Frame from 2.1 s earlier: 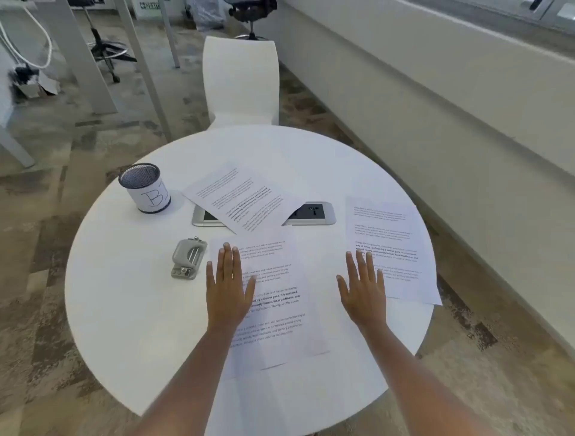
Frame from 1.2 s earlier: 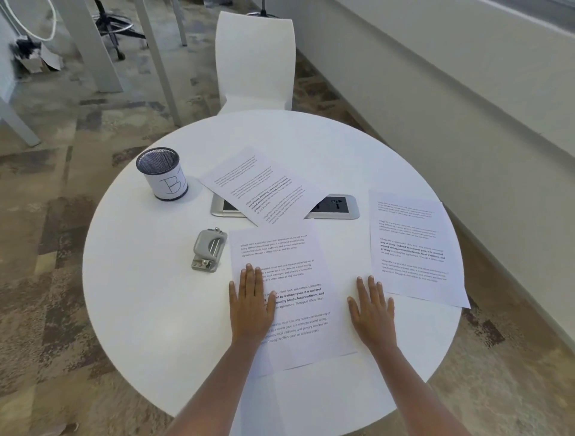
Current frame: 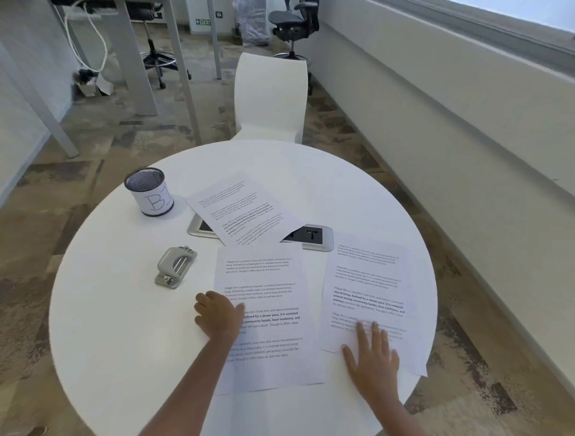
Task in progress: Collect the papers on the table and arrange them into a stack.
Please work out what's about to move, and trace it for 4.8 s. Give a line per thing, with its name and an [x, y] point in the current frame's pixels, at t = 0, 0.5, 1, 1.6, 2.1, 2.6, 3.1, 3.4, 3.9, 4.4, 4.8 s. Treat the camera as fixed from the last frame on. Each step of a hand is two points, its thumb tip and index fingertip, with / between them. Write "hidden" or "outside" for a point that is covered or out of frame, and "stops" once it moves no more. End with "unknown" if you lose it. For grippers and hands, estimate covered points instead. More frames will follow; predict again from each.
printed paper sheet: [266, 315] [270, 312] [290, 315] [264, 323] hidden hidden hidden hidden hidden hidden hidden
printed paper sheet: [370, 298] [378, 302] [410, 268] [324, 299] [317, 300] [309, 292] stops
printed paper sheet: [243, 212] [243, 212] [243, 212] [243, 212] [243, 212] [243, 212] [239, 210] [235, 208] [227, 203] [285, 218] [320, 286]
left hand: [242, 303]/[210, 300] [245, 308]/[218, 301] [250, 304]/[245, 294] [261, 296]/[265, 305] [272, 299]/[273, 286] [241, 267]/[235, 248] [252, 255]/[240, 230] [246, 248]/[238, 230] [224, 271]/[225, 254] [255, 267]/[261, 253] [269, 333]/[276, 314]
right hand: [343, 343]/[360, 320] [402, 339]/[441, 336] [437, 319]/[440, 315] [355, 341]/[354, 333] [359, 317]/[366, 305] [351, 303]/[354, 298] [343, 297]/[359, 290] [340, 294]/[356, 294] [340, 296]/[358, 292] [344, 304]/[358, 289] [359, 288]/[363, 307]

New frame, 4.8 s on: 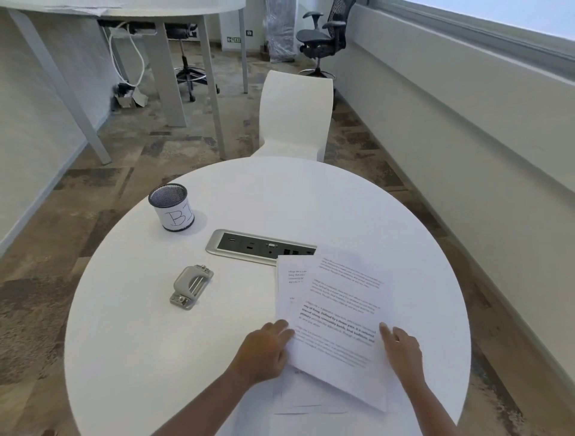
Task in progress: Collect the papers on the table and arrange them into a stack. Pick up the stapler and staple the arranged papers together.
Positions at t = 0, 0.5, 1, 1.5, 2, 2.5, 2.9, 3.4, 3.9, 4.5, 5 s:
printed paper sheet: [340, 319] [338, 320] [338, 324] [345, 295] [335, 240] [323, 259] [318, 274] [293, 263] [317, 312] [314, 281] [322, 299]
left hand: [282, 369]/[291, 347] [286, 325]/[280, 330] [303, 328]/[296, 318] [290, 315]/[292, 296] [279, 249]/[273, 226] [271, 245]/[276, 239] [277, 271]/[280, 265] [263, 275]/[262, 267] [230, 290]/[235, 287] [262, 298]/[259, 288] [266, 303]/[268, 295]
right hand: [383, 326]/[387, 348] [361, 355]/[379, 326] [368, 365]/[375, 328] [373, 338]/[371, 329] [367, 279]/[371, 263] [368, 270]/[367, 265] [362, 297]/[364, 310] [344, 322]/[344, 317] [372, 345]/[369, 333] [356, 317]/[354, 312] [383, 309]/[380, 319]

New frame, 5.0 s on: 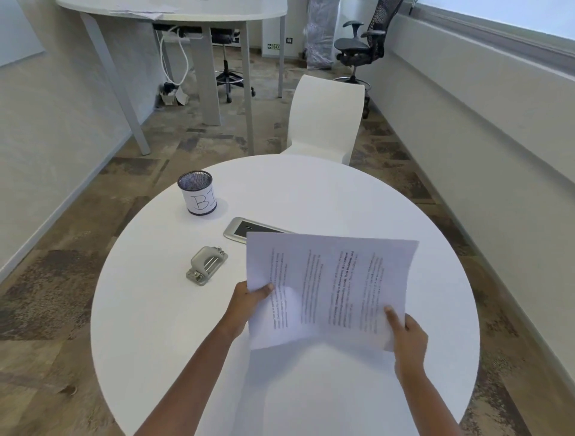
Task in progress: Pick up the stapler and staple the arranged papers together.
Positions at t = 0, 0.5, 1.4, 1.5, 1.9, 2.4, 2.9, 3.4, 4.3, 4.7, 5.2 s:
printed paper sheet: [327, 289] [312, 285] [309, 309] [306, 312] [300, 280] [308, 254] [304, 252] [282, 274] [312, 265] [310, 275] [301, 268]
left hand: [272, 286]/[275, 279] [264, 288]/[267, 284] [248, 291]/[251, 285] [248, 288]/[252, 285] [258, 265]/[254, 265] [268, 260]/[268, 252] [265, 257]/[271, 254] [269, 286]/[271, 281] [245, 254]/[247, 249] [250, 261]/[257, 255] [258, 275]/[263, 272]
right hand: [387, 307]/[384, 317] [384, 316]/[385, 316] [327, 332]/[332, 321] [325, 335]/[329, 324] [316, 307]/[318, 297] [318, 288]/[320, 281] [327, 297]/[336, 295] [304, 327]/[307, 318] [357, 322]/[356, 311] [360, 326]/[364, 321] [339, 322]/[356, 331]

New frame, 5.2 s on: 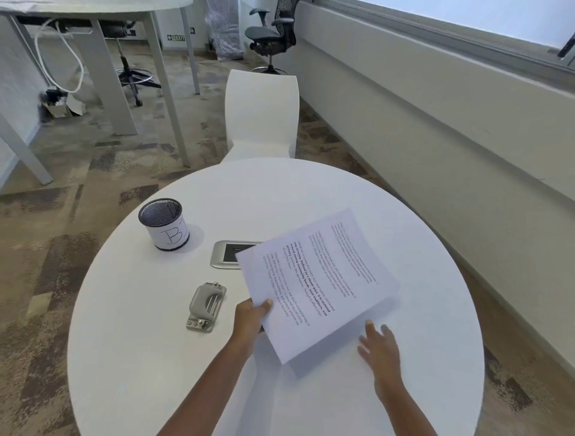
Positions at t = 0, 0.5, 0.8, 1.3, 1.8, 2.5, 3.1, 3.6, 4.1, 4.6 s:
printed paper sheet: [314, 280] [315, 303] [326, 315] [330, 313] [330, 318] [318, 320] [311, 324] [312, 324] [318, 322] [320, 321]
gray metal hole punch: [206, 307] [206, 307] [206, 307] [206, 307] [207, 306] [235, 312] [250, 308] [254, 310] [258, 306] [259, 305]
left hand: [272, 301]/[274, 296] [291, 333]/[289, 324] [260, 334]/[263, 326] [251, 336]/[259, 335] [198, 298]/[194, 299] [233, 305]/[225, 309] [249, 298]/[241, 303] [254, 302]/[256, 303] stops
right hand: [368, 323]/[380, 324] [340, 329]/[338, 319] [356, 345]/[354, 334] [360, 343]/[357, 335] [365, 350]/[363, 335] [356, 348]/[352, 334] [352, 344]/[348, 330] [355, 347]/[350, 332] [358, 346]/[353, 332] [360, 346]/[354, 333]

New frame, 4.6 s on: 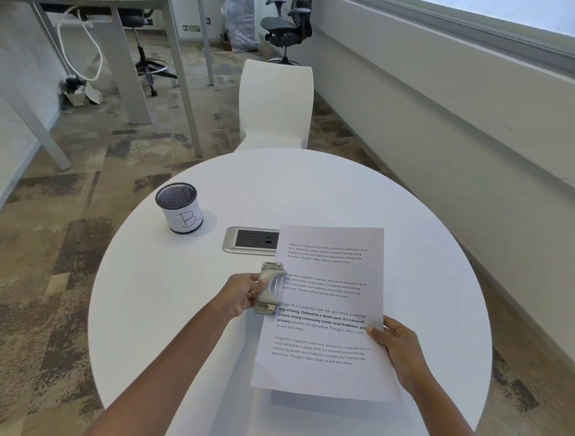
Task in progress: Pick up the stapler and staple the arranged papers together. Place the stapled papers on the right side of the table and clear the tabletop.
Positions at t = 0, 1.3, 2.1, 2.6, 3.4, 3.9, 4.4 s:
printed paper sheet: [328, 306] [363, 309] [362, 314] [365, 315] [378, 314] [390, 268] [390, 274]
gray metal hole punch: [270, 288] [239, 285] [224, 292] stops
left hand: [267, 286]/[268, 282] [239, 280]/[240, 280] [226, 287]/[222, 290] [224, 288]/[215, 280] [321, 306]/[324, 310] [320, 282]/[323, 281] [328, 294]/[333, 291]
right hand: [367, 331]/[362, 319] [402, 341]/[399, 328] [399, 347]/[398, 334] [401, 347]/[399, 334] [420, 345]/[418, 331] [421, 315]/[419, 303] [436, 318]/[430, 312]

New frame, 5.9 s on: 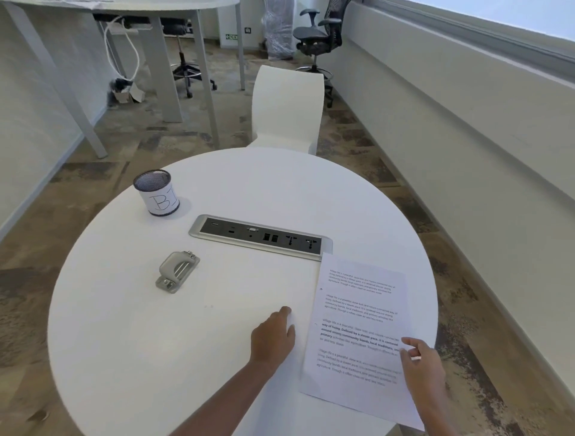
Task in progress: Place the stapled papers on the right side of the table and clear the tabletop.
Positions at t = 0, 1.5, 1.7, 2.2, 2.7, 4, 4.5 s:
left hand: [290, 320]/[288, 304] [117, 277]/[129, 276] [119, 272]/[131, 271] [132, 255]/[144, 247] [136, 259]/[145, 245] [133, 256]/[143, 244] [132, 256]/[142, 245]
right hand: [405, 349]/[402, 340] [216, 305]/[214, 308] [215, 303]/[216, 307] [181, 239]/[178, 242] [151, 168]/[154, 171] [229, 307]/[225, 305] [208, 308]/[208, 307]

